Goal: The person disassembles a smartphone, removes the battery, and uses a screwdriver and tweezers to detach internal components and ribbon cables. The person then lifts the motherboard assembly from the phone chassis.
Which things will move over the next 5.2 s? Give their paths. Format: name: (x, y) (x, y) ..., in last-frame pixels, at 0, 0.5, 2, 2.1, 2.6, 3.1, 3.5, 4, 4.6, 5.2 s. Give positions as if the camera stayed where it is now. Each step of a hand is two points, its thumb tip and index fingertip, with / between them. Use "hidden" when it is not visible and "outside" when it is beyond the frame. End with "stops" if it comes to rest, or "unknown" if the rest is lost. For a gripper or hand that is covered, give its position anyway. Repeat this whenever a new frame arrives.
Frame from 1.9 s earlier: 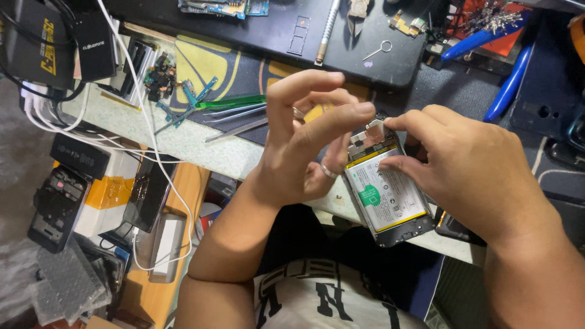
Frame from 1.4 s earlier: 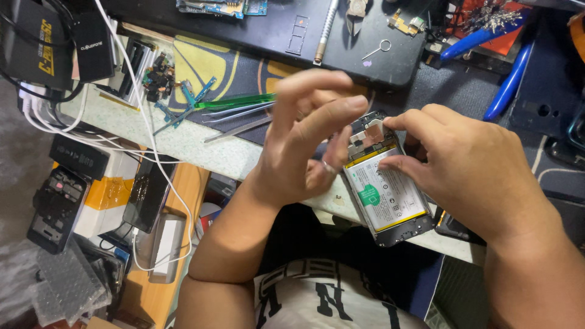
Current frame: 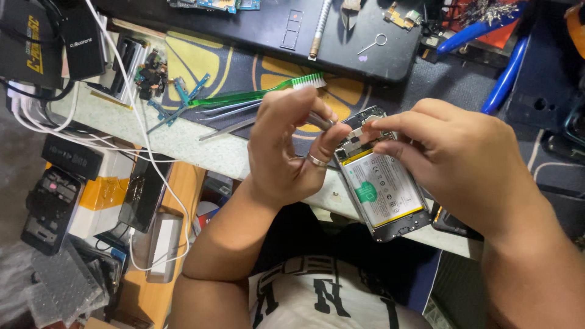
left hand: (347, 133)/(311, 86) (349, 125)/(334, 102) (361, 132)/(364, 102) (362, 135)/(361, 101) (353, 125)/(352, 94) (349, 122)/(356, 102) (356, 130)/(362, 111) (355, 131)/(361, 117) (356, 135)/(363, 114) (348, 126)/(348, 102)
right hand: (379, 149)/(374, 126) (378, 160)/(376, 128) stops

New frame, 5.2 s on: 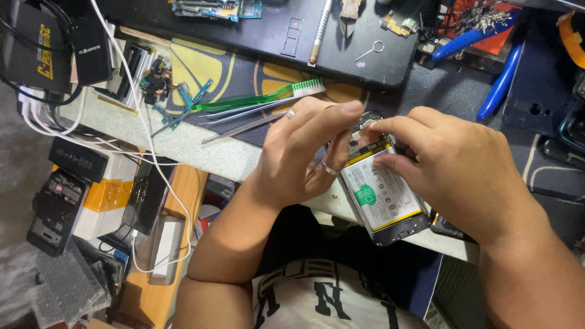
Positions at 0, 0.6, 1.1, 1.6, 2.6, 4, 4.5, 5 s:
silver screwdriver with red cap: hidden (331, 134) (334, 133) hidden hidden hidden hidden (362, 104)
left hand: (348, 129)/(348, 106) (351, 156)/(310, 102) (357, 152)/(325, 98) (346, 121)/(347, 92) (372, 123)/(416, 79) (377, 115)/(403, 95) (370, 122)/(398, 90) (376, 113)/(382, 71)
right hand: (377, 164)/(375, 133) (372, 155)/(374, 141) (368, 152)/(370, 137) (380, 154)/(385, 107) (380, 160)/(385, 121) (382, 159)/(391, 124) (381, 160)/(391, 121) (381, 160)/(384, 117)

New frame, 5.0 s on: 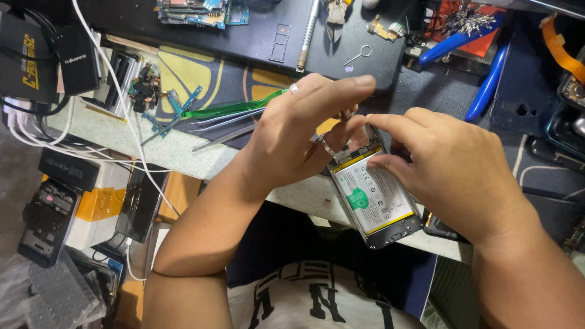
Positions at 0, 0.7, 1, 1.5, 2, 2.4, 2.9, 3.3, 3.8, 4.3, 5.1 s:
silver screwdriver with red cap: (346, 111) (346, 110) (346, 109) (346, 109) (338, 109) (321, 100) (345, 95) (362, 104) hidden hidden hidden
left hand: (361, 119)/(360, 79) (363, 123)/(378, 84) (361, 125)/(363, 86) (354, 120)/(350, 84) (355, 128)/(340, 74) (353, 125)/(317, 55) (351, 108)/(339, 57) (359, 112)/(361, 79) (365, 116)/(379, 82) (372, 140)/(403, 87) (367, 125)/(399, 92)
right hand: (369, 164)/(371, 121) (370, 165)/(376, 125) (370, 164)/(375, 121) (369, 164)/(373, 121) (367, 162)/(370, 123) (370, 142)/(372, 133) (373, 154)/(384, 120) (372, 160)/(379, 124) (374, 159)/(380, 125) (372, 161)/(381, 130) (367, 167)/(373, 140)

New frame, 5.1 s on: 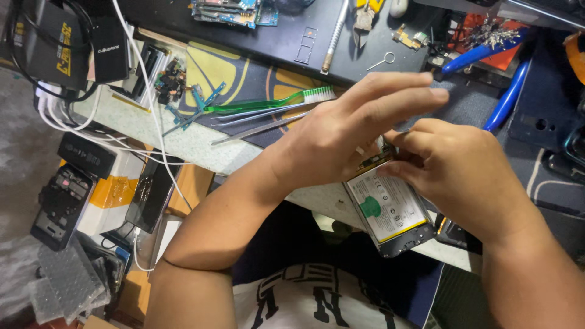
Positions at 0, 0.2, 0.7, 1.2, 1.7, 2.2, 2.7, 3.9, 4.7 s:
opened smartphone with white battery: (387, 195) (385, 195) (384, 195) (387, 196) (387, 194) (387, 193) (381, 193) (374, 195) (373, 196)
silver screwdriver with red cap: hidden hidden hidden hidden hidden (375, 105) (358, 95) (327, 137) (326, 134)
left hand: (385, 128)/(423, 97) (389, 122)/(420, 89) (394, 124)/(420, 92) (385, 118)/(414, 91) (389, 125)/(414, 94) (393, 120)/(383, 68) (387, 120)/(356, 39) (317, 159)/(333, 144) (309, 147)/(312, 128)
right hand: (380, 170)/(388, 145) (383, 172)/(383, 142) (382, 171)/(387, 147) (383, 171)/(386, 142) (383, 172)/(387, 144) (382, 169)/(387, 136) (393, 138)/(395, 129) (389, 140)/(397, 134) (387, 148)/(386, 127)

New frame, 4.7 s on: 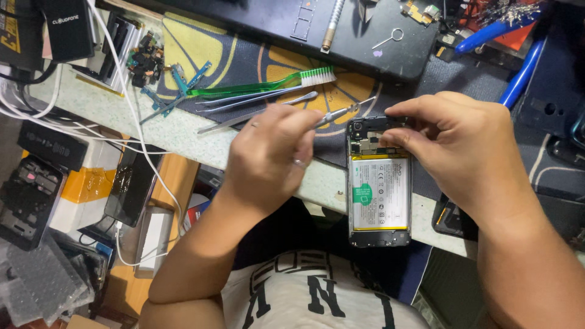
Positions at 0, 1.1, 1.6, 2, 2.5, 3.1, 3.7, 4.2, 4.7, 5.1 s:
black plastic motherboard cover: (373, 125) (386, 119) (387, 118) (388, 119) (391, 120) (394, 120) (395, 120) (394, 120) (389, 120) (386, 122)
left hand: (311, 130)/(317, 109) (365, 114)/(381, 89) (353, 117)/(380, 90) (356, 117)/(383, 92) (357, 134)/(398, 102) (382, 133)/(387, 102) (374, 131)/(386, 105) (375, 132)/(384, 108) (369, 128)/(385, 103) (380, 137)/(388, 97)

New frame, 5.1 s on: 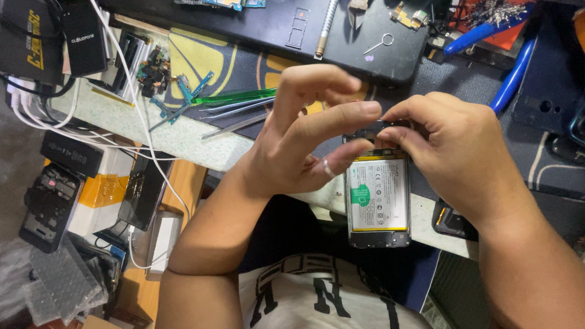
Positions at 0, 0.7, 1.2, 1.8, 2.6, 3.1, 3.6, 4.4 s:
silver screwdriver with red cap: hidden (293, 93) (290, 90) (319, 110) (322, 107) (322, 106) (307, 101) (292, 125)
black plastic motherboard cover: (377, 127) (399, 113) (423, 114) hidden hidden (445, 131) hidden hidden
left hand: (367, 141)/(366, 103) (323, 106)/(253, 63) (324, 107)/(253, 65) (349, 135)/(277, 79) (358, 129)/(295, 69) (353, 127)/(292, 73) (337, 122)/(268, 54) (307, 129)/(270, 124)
right hand: (389, 129)/(389, 117) (418, 117)/(423, 103) (447, 122)/(458, 108) (389, 153)/(394, 130) (424, 110)/(428, 101) (448, 106)/(460, 101) (413, 144)/(413, 123) (385, 172)/(393, 117)

